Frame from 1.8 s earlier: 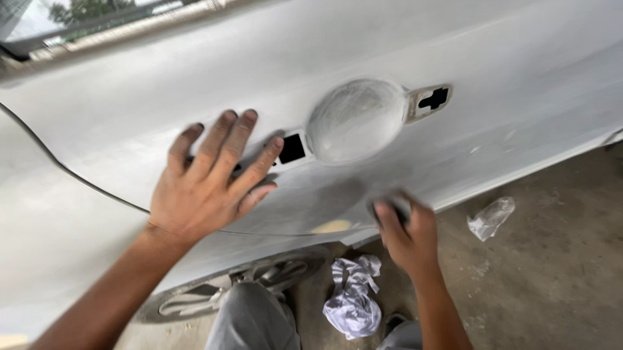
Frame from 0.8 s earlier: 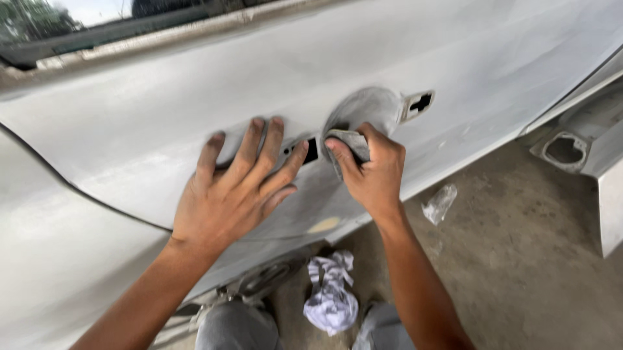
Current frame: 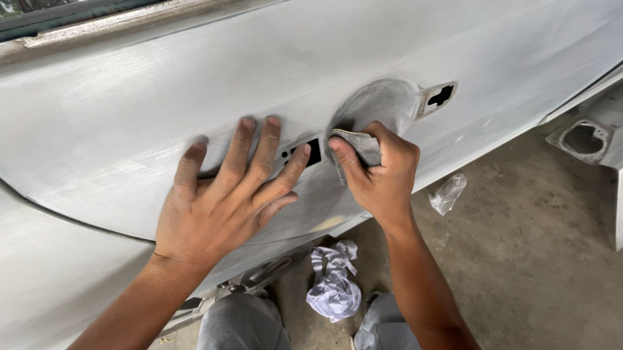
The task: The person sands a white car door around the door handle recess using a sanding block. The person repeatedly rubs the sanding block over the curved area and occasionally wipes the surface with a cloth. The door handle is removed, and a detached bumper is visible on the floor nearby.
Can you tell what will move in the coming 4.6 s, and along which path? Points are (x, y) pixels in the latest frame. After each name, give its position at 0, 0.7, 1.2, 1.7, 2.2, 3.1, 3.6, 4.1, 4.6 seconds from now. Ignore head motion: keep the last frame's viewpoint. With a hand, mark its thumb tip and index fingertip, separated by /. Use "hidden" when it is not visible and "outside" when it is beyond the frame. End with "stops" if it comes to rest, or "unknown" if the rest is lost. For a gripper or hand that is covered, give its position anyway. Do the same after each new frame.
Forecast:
folded gray sandpaper: (357, 148) (356, 148) (357, 152) (355, 144) (356, 141) (350, 121) (395, 111) (380, 127) (396, 110)
left hand: (287, 202)/(302, 147) (274, 198)/(302, 155) (263, 186)/(305, 153) (268, 187)/(307, 152) (264, 184)/(310, 153) (267, 181)/(313, 149) (272, 176)/(317, 146) (274, 164)/(323, 135) (286, 161)/(331, 129)
right hand: (333, 132)/(352, 142) (331, 135)/(350, 142) (328, 139)/(347, 137) (329, 135)/(346, 126) (332, 140)/(353, 133) (343, 141)/(356, 133) (356, 116)/(364, 105) (365, 121)/(382, 112) (375, 98)/(398, 83)

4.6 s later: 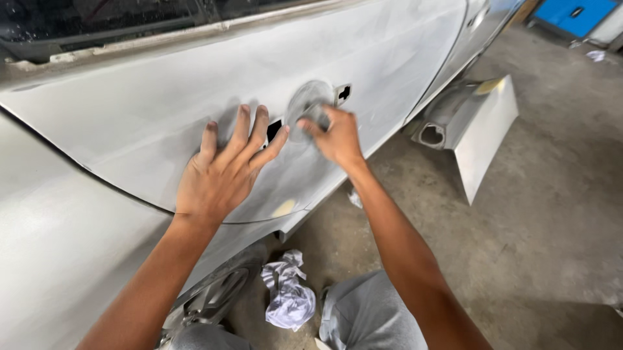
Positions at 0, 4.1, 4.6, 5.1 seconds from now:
folded gray sandpaper: (316, 118) (349, 287) (337, 213) (315, 103)
left hand: (251, 156)/(285, 125) (339, 287)/(334, 282) (318, 218)/(313, 205) (240, 136)/(230, 139)

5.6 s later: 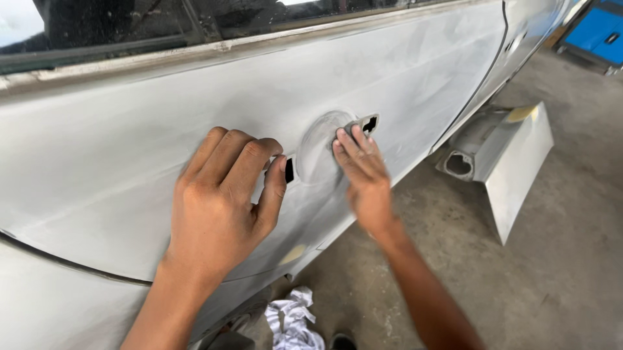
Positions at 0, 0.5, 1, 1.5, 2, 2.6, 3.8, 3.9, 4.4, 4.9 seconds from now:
folded gray sandpaper: (352, 131) (322, 167) (318, 172) (314, 158) (320, 165) (347, 153) (338, 160) (326, 170) (320, 165) (333, 148)
left hand: (278, 161)/(273, 164) (244, 175)/(245, 171) (229, 179)/(238, 172) (217, 179)/(235, 167) (222, 178)/(238, 168) (226, 173)/(237, 165) (261, 215)/(267, 201) (265, 213)/(270, 200) (259, 216)/(264, 202) (259, 221)/(263, 207)
right hand: (342, 175)/(315, 158) (332, 190)/(315, 168) (329, 195)/(308, 160) (331, 186)/(315, 145) (336, 191)/(311, 157) (339, 186)/(318, 153) (341, 195)/(315, 164) (339, 197)/(316, 164) (337, 192)/(317, 154) (344, 175)/(319, 145)

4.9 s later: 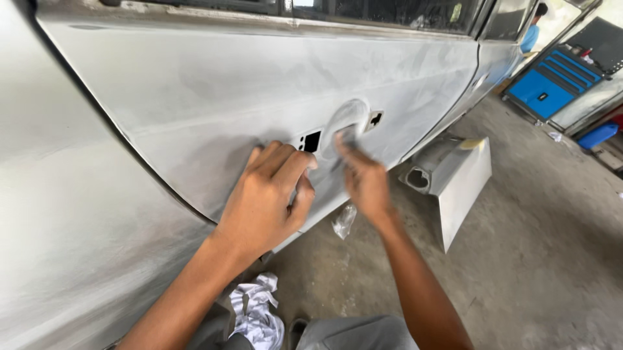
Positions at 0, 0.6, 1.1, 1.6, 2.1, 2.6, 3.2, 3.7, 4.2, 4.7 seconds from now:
folded gray sandpaper: (347, 137) (355, 213) (335, 255) (357, 249) (368, 240) (373, 241) (379, 240) (362, 256) (335, 280) (340, 287)
left hand: (302, 180)/(310, 168) (290, 195)/(300, 177) (330, 229)/(326, 186) (357, 257)/(353, 252) (354, 226)/(347, 214) (357, 229)/(356, 224) (348, 237)/(344, 233) (347, 254)/(341, 251) (325, 275)/(318, 268) (338, 276)/(328, 275)
right hand: (349, 162)/(337, 132) (358, 225)/(358, 206) (347, 266)/(341, 264) (346, 272)/(362, 248) (386, 248)/(373, 238) (393, 249)/(387, 255) (386, 255)/(378, 245) (371, 255)/(368, 251) (343, 285)/(342, 291) (361, 301)/(356, 312)

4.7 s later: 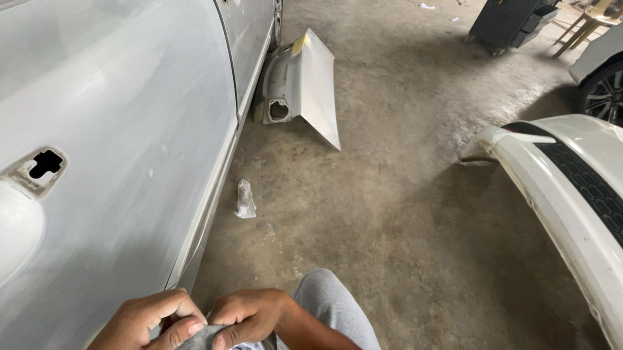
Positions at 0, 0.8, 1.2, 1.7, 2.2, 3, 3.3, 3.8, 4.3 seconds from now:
folded gray sandpaper: (202, 338) (187, 302) (189, 310) (187, 308) (188, 312) (159, 312) (78, 299) (65, 206) (13, 214)
left hand: (200, 323)/(193, 327) (166, 296)/(165, 293) (171, 300)/(171, 294) (170, 296)/(169, 291) (179, 291)/(174, 296) (155, 290)/(150, 287) (56, 294)/(55, 281) outside outside
right hand: (219, 344)/(233, 347) (217, 280)/(208, 281) (223, 285)/(217, 293) (221, 284)/(213, 290) (214, 291)/(199, 289) (178, 296)/(160, 291) (125, 298)/(101, 291) (65, 247)/(39, 223) (30, 220)/outside

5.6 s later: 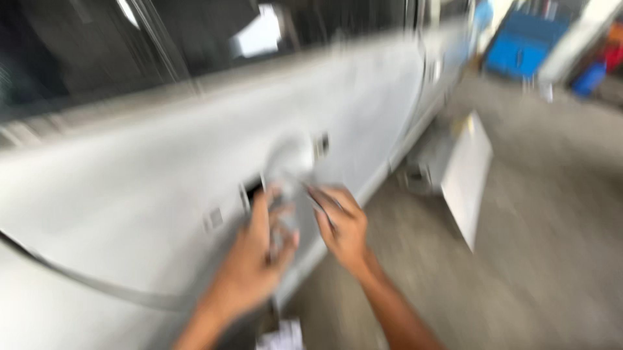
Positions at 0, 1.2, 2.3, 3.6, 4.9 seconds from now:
folded gray sandpaper: (317, 199) (297, 153) (277, 180) (271, 183) (273, 170)
left hand: (288, 239)/(278, 190) (222, 216)/(233, 198) (220, 218)/(231, 205) (212, 212)/(223, 202) (221, 212)/(234, 204)
right hand: (313, 205)/(307, 190) (287, 161)/(284, 146) (279, 169)/(280, 145) (277, 192)/(272, 164) (274, 182)/(269, 154)

